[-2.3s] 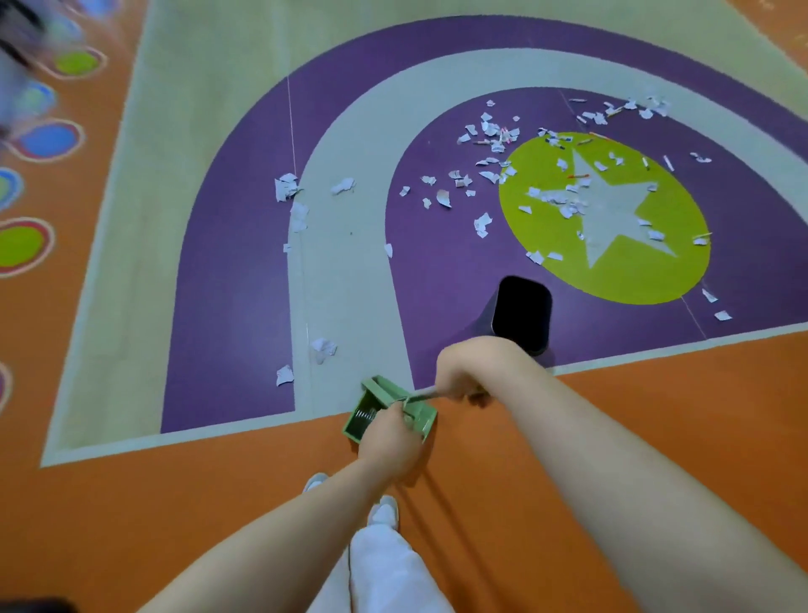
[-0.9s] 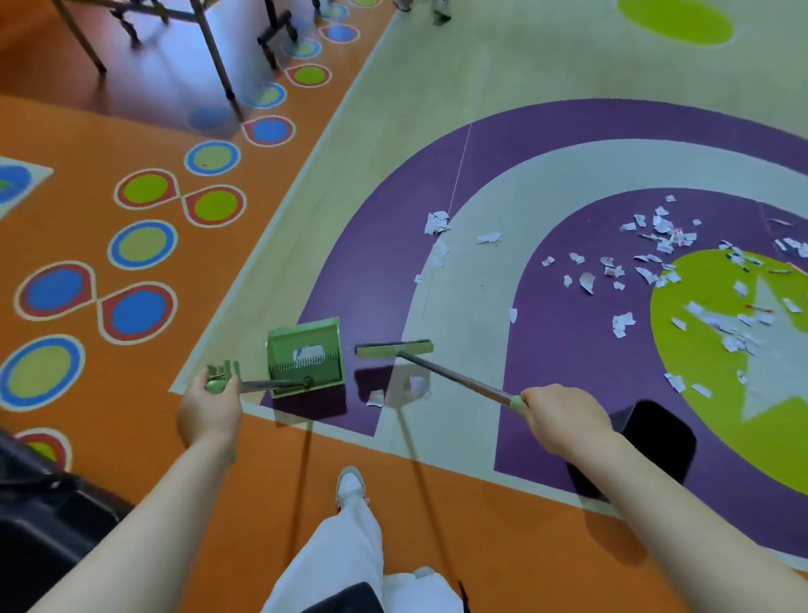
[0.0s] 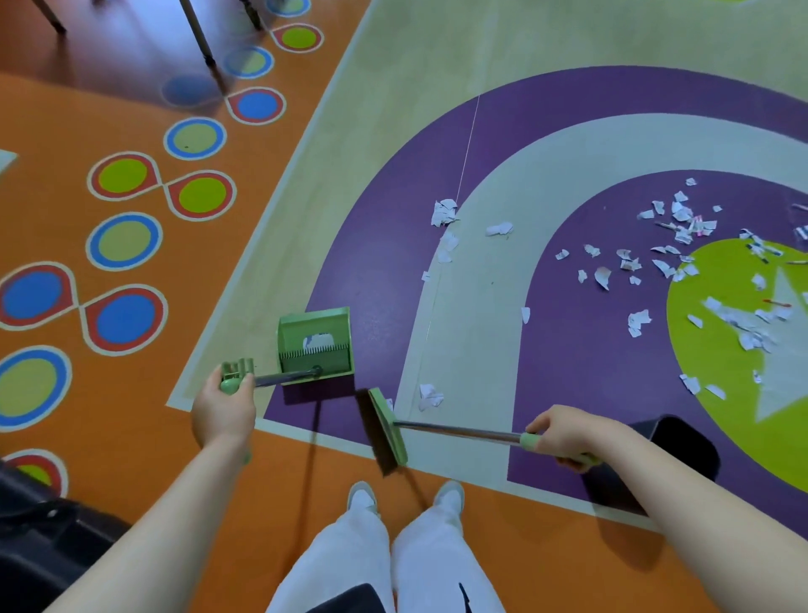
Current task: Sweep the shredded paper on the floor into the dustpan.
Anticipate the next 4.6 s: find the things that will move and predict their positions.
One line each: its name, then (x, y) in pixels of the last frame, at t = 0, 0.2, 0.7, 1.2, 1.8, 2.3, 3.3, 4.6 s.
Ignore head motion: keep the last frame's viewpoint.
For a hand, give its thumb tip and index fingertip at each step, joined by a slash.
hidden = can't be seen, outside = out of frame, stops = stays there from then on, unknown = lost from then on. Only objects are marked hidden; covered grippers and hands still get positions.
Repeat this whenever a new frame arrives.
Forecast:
green broom with metal handle: (391, 426) (427, 397) (523, 295) (537, 206) (453, 147) (522, 156) (528, 76) (598, 130)
green long-handled dustpan: (314, 346) (343, 339) (425, 281) (446, 223) (417, 136) (455, 119) (477, 81) (540, 74)
shredded white paper scraps: (675, 272) (687, 260) (725, 227) (722, 189) (681, 113) (687, 96) (720, 75) (684, 119)
left hand: (248, 372)/(223, 365) (280, 357)/(251, 350) (374, 297)/(344, 291) (397, 224)/(371, 219) (382, 127)/(366, 118) (411, 104)/(394, 98) (443, 68)/(427, 63) (506, 52)/(498, 51)
right hand: (530, 441)/(527, 438) (564, 403)/(560, 403) (643, 308)/(643, 319) (631, 253)/(626, 258) (530, 179)/(531, 179) (616, 170)/(615, 182) (611, 99)/(607, 112) (666, 166)/(662, 176)

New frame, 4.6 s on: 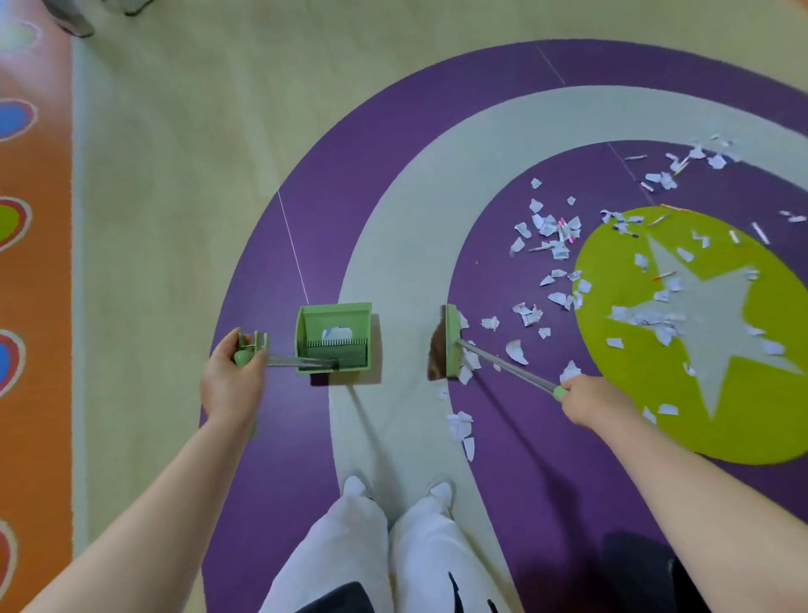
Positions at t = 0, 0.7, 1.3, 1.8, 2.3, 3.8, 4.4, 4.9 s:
green broom with metal handle: (451, 341) (465, 395) (573, 430) (643, 351) (664, 268) (650, 233) (708, 196) (628, 138)
green long-handled dustpan: (335, 339) (423, 321) (556, 329) (590, 292) (570, 239) (645, 175) (651, 156) (603, 114)
shredded white paper scraps: (549, 301) (604, 312) (660, 306) (658, 302) (695, 243) (693, 223) (744, 209) (720, 182)
left hand: (263, 351)/(251, 343) (370, 318)/(362, 314) (502, 336)/(505, 325) (539, 297)/(536, 279) (526, 235)/(524, 227) (597, 173)/(618, 149) (617, 144)/(592, 130) (575, 103)/(562, 92)
right hand: (566, 396)/(564, 396) (639, 435)/(628, 422) (710, 416)/(698, 418) (800, 361)/(782, 359) (790, 297)/(781, 304) (781, 252)/(771, 259) outside (734, 165)/(717, 162)

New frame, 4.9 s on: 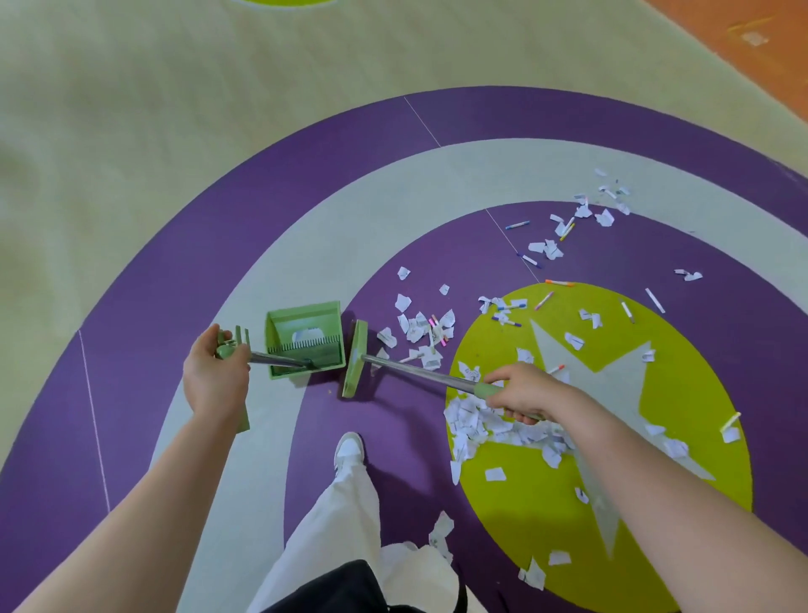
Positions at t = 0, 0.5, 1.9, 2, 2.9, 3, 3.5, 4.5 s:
green broom with metal handle: (357, 358) (354, 299) (283, 320) (298, 324) (484, 304) (494, 300) (456, 249) (443, 210)
green long-handled dustpan: (306, 340) (284, 279) (279, 238) (284, 245) (371, 239) (383, 242) (391, 232) (376, 181)
shredded white paper scraps: (480, 423) (446, 369) (446, 333) (446, 333) (504, 357) (508, 356) (510, 341) (479, 319)
left hand: (240, 349)/(227, 327) (230, 272)/(214, 252) (223, 249)/(206, 227) (228, 253)/(211, 230) (320, 236)/(296, 214) (332, 240)/(306, 218) (330, 231)/(307, 211) (340, 167)/(334, 150)
right hand: (491, 403)/(483, 378) (456, 342)/(446, 336) (407, 356)/(398, 354) (421, 361)/(409, 355) (613, 347)/(600, 346) (627, 348)/(613, 344) (581, 306)/(570, 299) (533, 264)/(527, 268)

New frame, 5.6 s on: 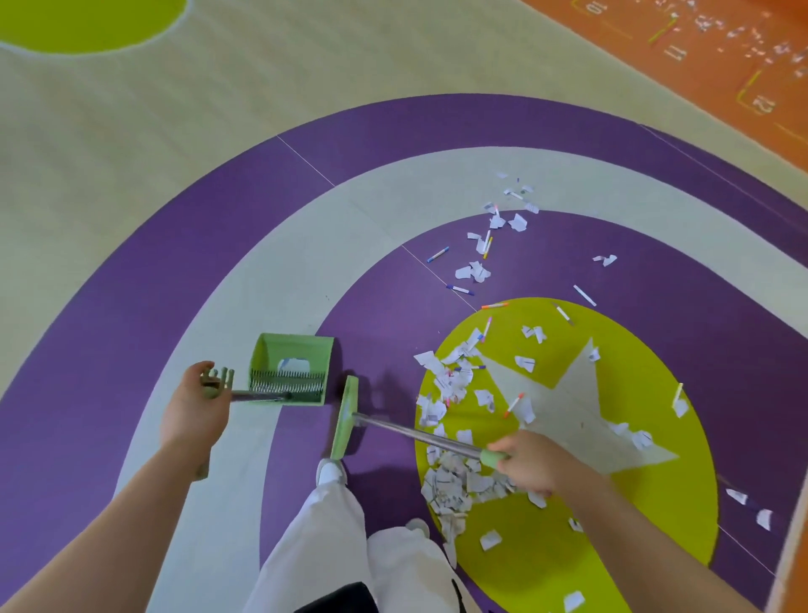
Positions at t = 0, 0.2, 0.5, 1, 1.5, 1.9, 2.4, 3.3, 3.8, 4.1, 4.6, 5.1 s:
green broom with metal handle: (347, 417) (370, 425) (432, 422) (483, 427) (471, 455) (479, 491) outside outside outside outside (467, 502) outside
green long-handled dustpan: (292, 369) (293, 392) (318, 428) (387, 449) (389, 494) (377, 535) outside outside outside (363, 544) (364, 506) (439, 575)
shredded white paper scraps: (454, 474) (454, 474) (474, 487) (482, 498) (470, 511) (469, 517) (469, 517) (469, 517) (462, 508) (456, 483) (448, 415) (463, 396)
left hand: (223, 390)/(211, 366) (233, 442)/(210, 419) (260, 470)/(240, 441) (321, 465)/(305, 439) (321, 478)/(315, 455) (334, 510)/(331, 481) outside/(368, 572) outside (325, 606)/(318, 572) (307, 525)/(309, 508) (317, 484)/(322, 462) (413, 524)/(410, 492)
right hand: (497, 454)/(485, 442) (530, 477)/(509, 457) (590, 487)/(566, 460) (599, 582)/(601, 577) (526, 603)/outside outside outside outside outside outside (508, 612)/outside outside

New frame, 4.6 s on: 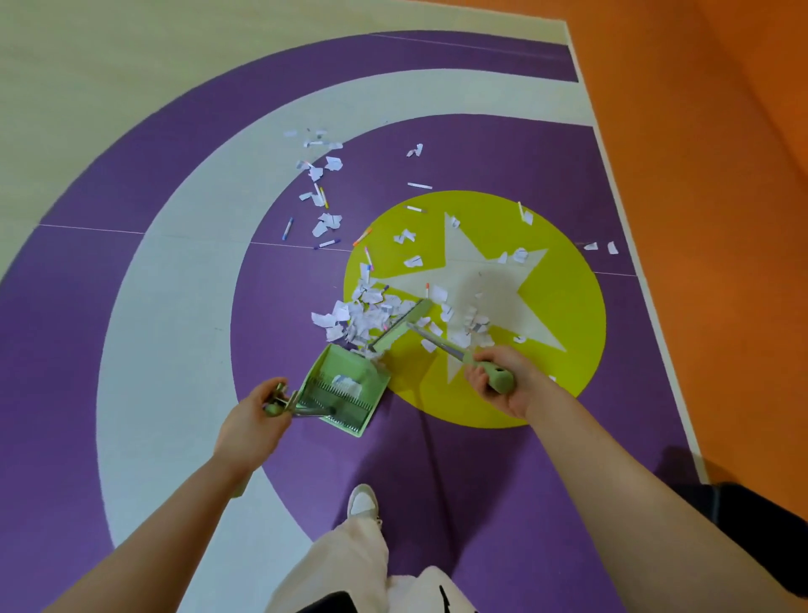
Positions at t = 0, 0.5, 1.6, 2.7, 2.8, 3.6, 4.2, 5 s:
green broom with metal handle: (403, 325) (563, 350) (597, 354) (594, 298) (589, 305) (509, 287) (423, 295) (327, 325)
green long-handled dustpan: (342, 389) (421, 385) (519, 357) (439, 320) (435, 322) (430, 327) (350, 341) (262, 324)
shredded white paper scraps: (372, 316) (385, 313) (385, 313) (385, 313) (385, 313) (418, 305) (408, 303) (368, 272)
left hand: (295, 401)/(288, 387) (379, 367)/(366, 355) (466, 357)/(452, 336) (389, 346)/(369, 332) (389, 347)/(371, 333) (361, 351)/(333, 327) (289, 368)/(253, 349) (216, 349)/(189, 330)
right hand: (470, 362)/(470, 363) (600, 423)/(598, 421) (604, 378)/(605, 373) (611, 344)/(606, 347) (602, 347)/(598, 352) (565, 339)/(565, 340) (527, 317)/(517, 320) (440, 299)/(438, 306)

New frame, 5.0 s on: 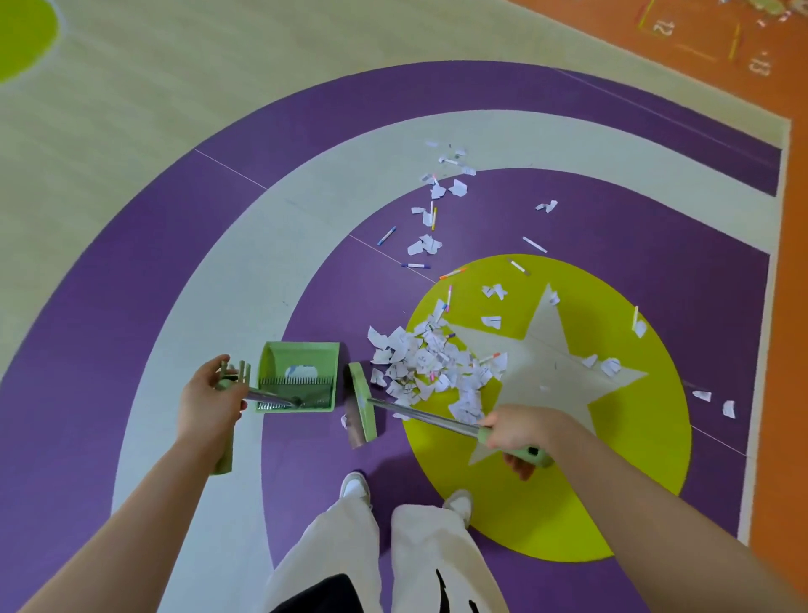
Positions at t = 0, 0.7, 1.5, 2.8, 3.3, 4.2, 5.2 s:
green broom with metal handle: (362, 402) (475, 350) (470, 300) (510, 290) (498, 375) (550, 350) (453, 228)
green long-handled dustpan: (299, 377) (396, 334) (390, 310) (410, 331) (437, 315) (456, 325) (399, 225)
shredded white paper scraps: (429, 364) (498, 346) (541, 309) (542, 321) (554, 307) (555, 298) (515, 258)
left hand: (242, 389)/(230, 355) (339, 359)/(310, 339) (343, 352)/(305, 336) (360, 370)/(326, 353) (396, 356)/(364, 333) (411, 352)/(382, 330) (349, 230)/(330, 211)
right hand: (492, 441)/(488, 440) (629, 360)/(623, 360) (626, 309)/(612, 307) (655, 312)/(639, 310) (642, 334)/(622, 335) (715, 316)/(693, 318) (588, 243)/(578, 246)

